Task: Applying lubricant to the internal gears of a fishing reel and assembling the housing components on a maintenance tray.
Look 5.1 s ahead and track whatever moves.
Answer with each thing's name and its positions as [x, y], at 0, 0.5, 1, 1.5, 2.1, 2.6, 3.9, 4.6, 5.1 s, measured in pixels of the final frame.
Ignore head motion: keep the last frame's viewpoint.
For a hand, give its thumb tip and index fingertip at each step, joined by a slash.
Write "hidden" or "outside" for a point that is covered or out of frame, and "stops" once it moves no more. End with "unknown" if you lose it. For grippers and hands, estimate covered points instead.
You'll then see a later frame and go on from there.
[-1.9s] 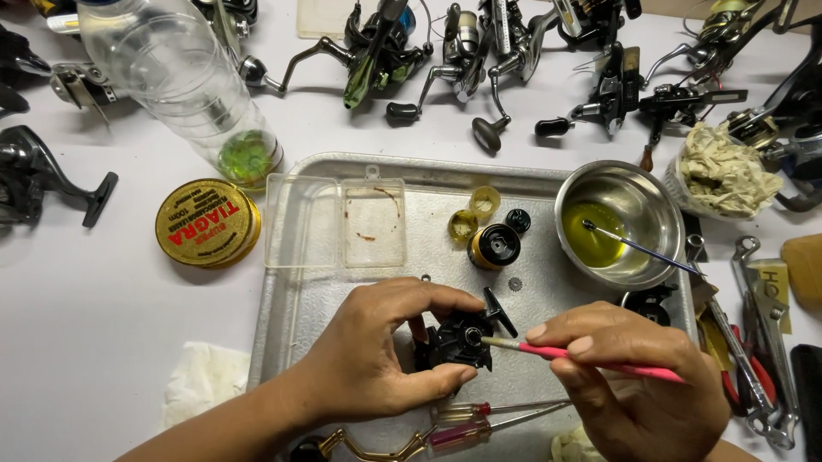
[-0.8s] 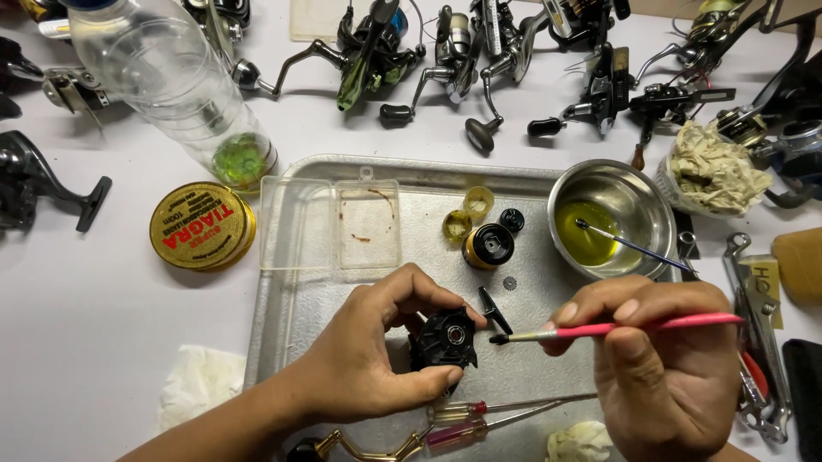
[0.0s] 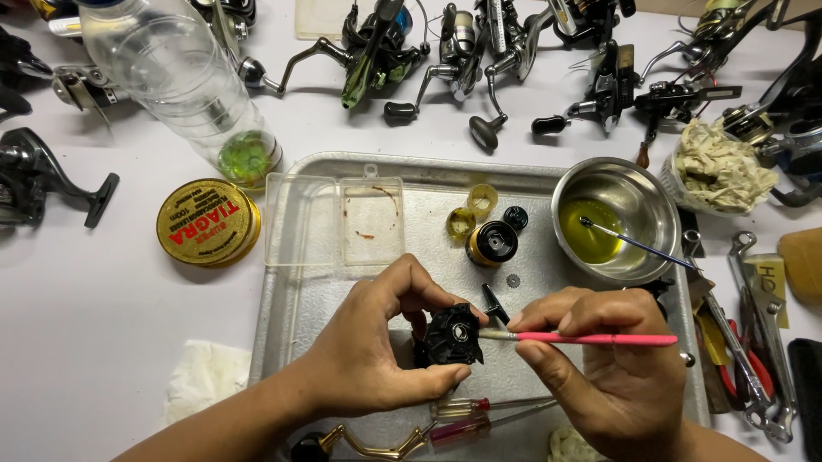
pink-handled brush: [575, 338] [577, 343] [581, 350] [576, 347] [575, 352] [581, 361] [590, 355] [583, 355] [588, 365]
black reel side cover: [455, 335] [456, 336] [458, 341] [466, 348] [465, 349] [465, 351] [468, 349] [471, 355] [473, 355]
left hand: [470, 375]/[448, 311] [470, 377]/[448, 315] [470, 384]/[455, 318] [471, 386]/[471, 323] [474, 386]/[463, 325] [475, 390]/[460, 328] [478, 390]/[468, 328] [474, 392]/[471, 327] [479, 397]/[472, 333]
right hand: [529, 350]/[576, 329] [528, 352]/[575, 335] [526, 356]/[576, 339] [520, 358]/[570, 338] [521, 357]/[559, 346] [520, 358]/[563, 353] [534, 359]/[573, 348] [522, 363]/[562, 349] [534, 363]/[561, 358]

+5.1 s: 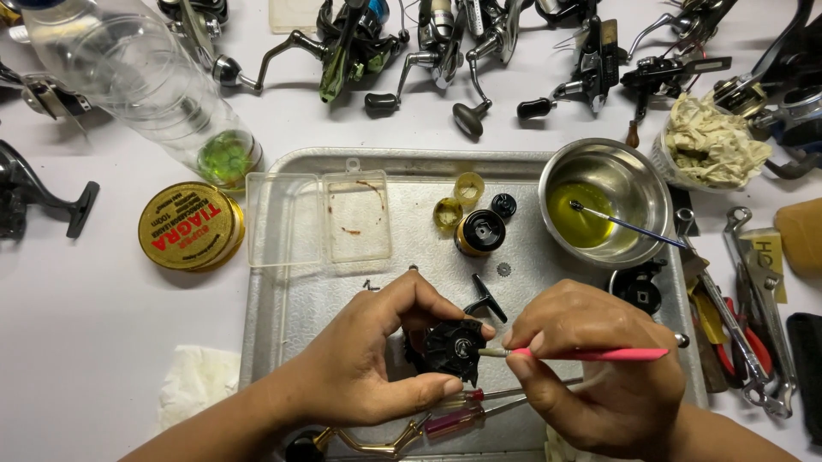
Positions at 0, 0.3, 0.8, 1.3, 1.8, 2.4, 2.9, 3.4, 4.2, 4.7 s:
pink-handled brush: [570, 353] [561, 349] [580, 315] [557, 281] [551, 287] [551, 301] [553, 311] [550, 314] [547, 323] [546, 329]
black reel side cover: [455, 348] [454, 350] [448, 327] [441, 292] [441, 297] [443, 297] [444, 300] [446, 304] [450, 314] [450, 313]
left hand: [462, 390]/[454, 325] [458, 388]/[456, 323] [456, 361]/[447, 306] [448, 327]/[442, 274] [450, 331]/[444, 276] [450, 332]/[444, 278] [450, 333]/[446, 279] [452, 339]/[449, 284] [456, 348]/[455, 293] [454, 348]/[456, 292]
right hand: [516, 354]/[542, 347] [498, 359]/[531, 346] [523, 324]/[551, 313] [515, 287]/[537, 282] [504, 292]/[528, 287] [503, 302]/[526, 301] [502, 306]/[525, 310] [498, 310]/[521, 314] [487, 319]/[513, 321] [488, 327]/[516, 331]

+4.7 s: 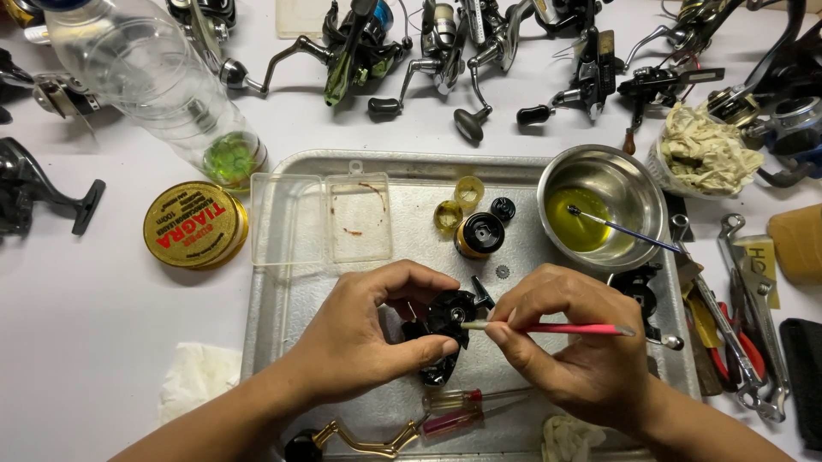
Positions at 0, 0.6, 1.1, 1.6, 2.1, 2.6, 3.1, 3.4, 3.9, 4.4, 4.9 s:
pink-handled brush: [545, 327] [550, 325] [542, 334] [548, 330] [556, 331] [555, 333] [557, 336] [548, 346] [569, 337] [562, 341] [560, 342]
right hand: [488, 325]/[516, 330] [496, 317]/[519, 325] [489, 329]/[511, 335] [492, 328]/[518, 332] [499, 322]/[523, 330] [495, 329]/[518, 331] [497, 324]/[520, 336] [489, 339]/[512, 343] [509, 329]/[534, 339] [501, 330]/[526, 343] [500, 328]/[522, 341]

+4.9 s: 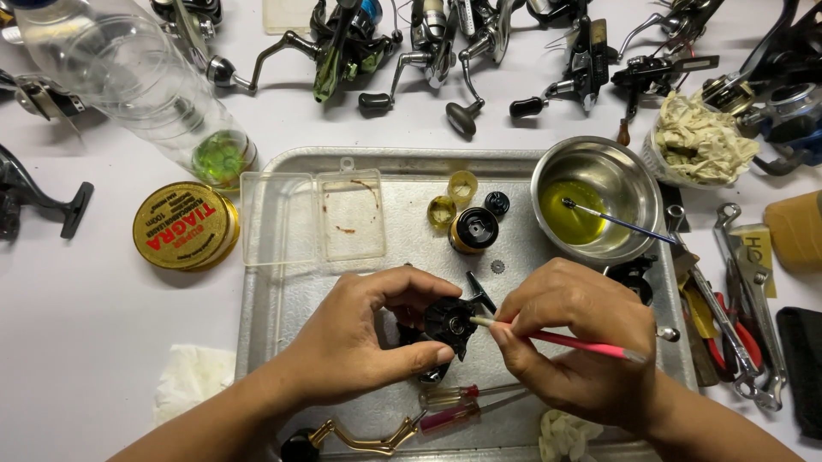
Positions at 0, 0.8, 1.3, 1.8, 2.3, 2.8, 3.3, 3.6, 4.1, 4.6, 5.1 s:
pink-handled brush: [552, 338] [549, 346] [546, 338] [551, 337] [549, 343] [553, 341] [601, 270] [689, 203] [433, 107] [390, 181] [398, 182]
black reel side cover: [450, 322] [450, 323] [449, 324] [449, 321] [450, 322] [451, 322] [443, 308] [358, 226] [318, 213] [319, 217] [340, 223]
left hand: [452, 357]/[460, 299] [455, 358]/[460, 301] [454, 358]/[460, 301] [452, 353]/[462, 298] [453, 354]/[462, 299] [454, 355]/[462, 298] [446, 335]/[445, 281] [376, 255]/[339, 209] [335, 235]/[296, 204] [344, 235]/[299, 205] [365, 244]/[323, 207]
right hand: [491, 324]/[513, 337] [487, 340]/[509, 347] [487, 326]/[511, 336] [493, 327]/[516, 338] [489, 327]/[511, 335] [492, 327]/[516, 336] [566, 278]/[605, 256] [697, 192]/[709, 158] [446, 161]/[443, 126] [411, 191]/[391, 170] [459, 184]/[468, 156]

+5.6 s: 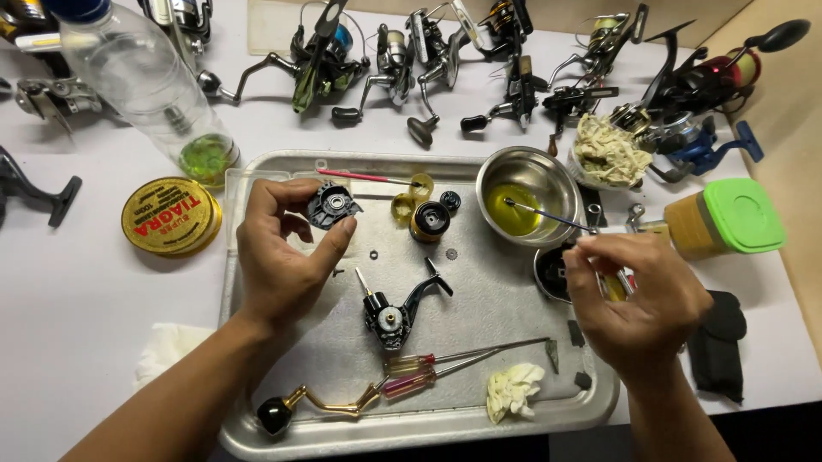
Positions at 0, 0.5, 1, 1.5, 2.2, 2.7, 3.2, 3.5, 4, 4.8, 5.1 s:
black reel side cover: [333, 205] [341, 215] [346, 213] [345, 204] [341, 206] [336, 209] [326, 325] [354, 357] stops
black reel body with exposed gear: [393, 316] [393, 316] [393, 316] [393, 316] [393, 316] [393, 316] [393, 316] [392, 318] [398, 325] [342, 267] [349, 270]
left hand: [351, 222]/[316, 196] [360, 234]/[322, 204] [361, 233]/[329, 200] [362, 227]/[330, 193] [358, 228]/[327, 196] [353, 230]/[320, 203] [336, 354]/[323, 309] [334, 378]/[327, 355] [340, 331]/[361, 300] [323, 263]/[331, 252] [330, 269]/[339, 252]
right hand: [572, 248]/[584, 247] [528, 287]/[534, 293] [524, 287]/[529, 290] [529, 288]/[541, 285] [535, 293]/[548, 291] [524, 296]/[526, 300] [387, 372]/[393, 298] [386, 360]/[398, 303] [389, 370]/[389, 302] [394, 165]/[390, 151] [366, 175]/[367, 162]

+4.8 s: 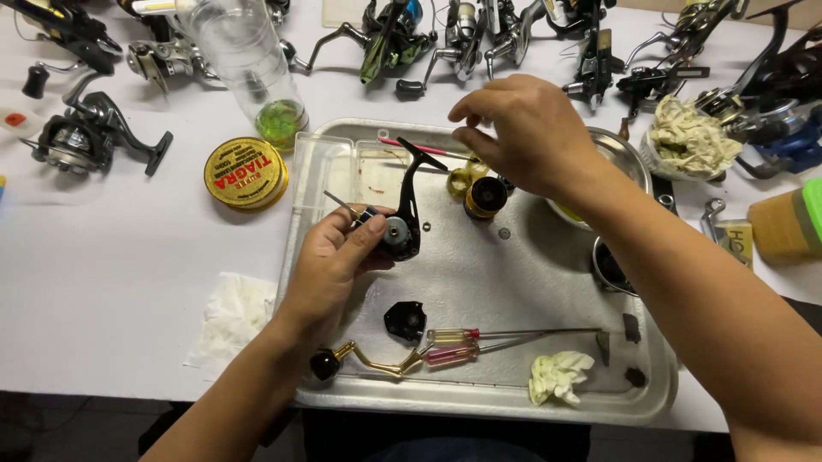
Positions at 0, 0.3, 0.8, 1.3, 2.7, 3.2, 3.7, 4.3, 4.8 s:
pink-handled brush: [424, 149] [425, 148] [437, 116] [522, 121] [519, 253] [505, 261] [494, 268] [496, 261] [525, 250]
black reel body with exposed gear: [398, 228] [405, 231] [408, 230] [428, 210] [448, 233] [447, 232] [450, 235] stops
left hand: [382, 221]/[388, 213] [388, 227]/[396, 214] [395, 225]/[404, 218] [408, 204]/[419, 199] [430, 226]/[437, 219] [425, 222]/[441, 218] [428, 224]/[434, 227] [433, 230]/[436, 228] [426, 225]/[433, 227]
right hand: [456, 133]/[455, 118] [426, 144]/[428, 131] [445, 129]/[446, 126] [515, 128]/[525, 122] [503, 252]/[522, 251] [490, 267]/[509, 263] [479, 272]/[494, 269] [484, 265]/[499, 263] [506, 247]/[525, 251]

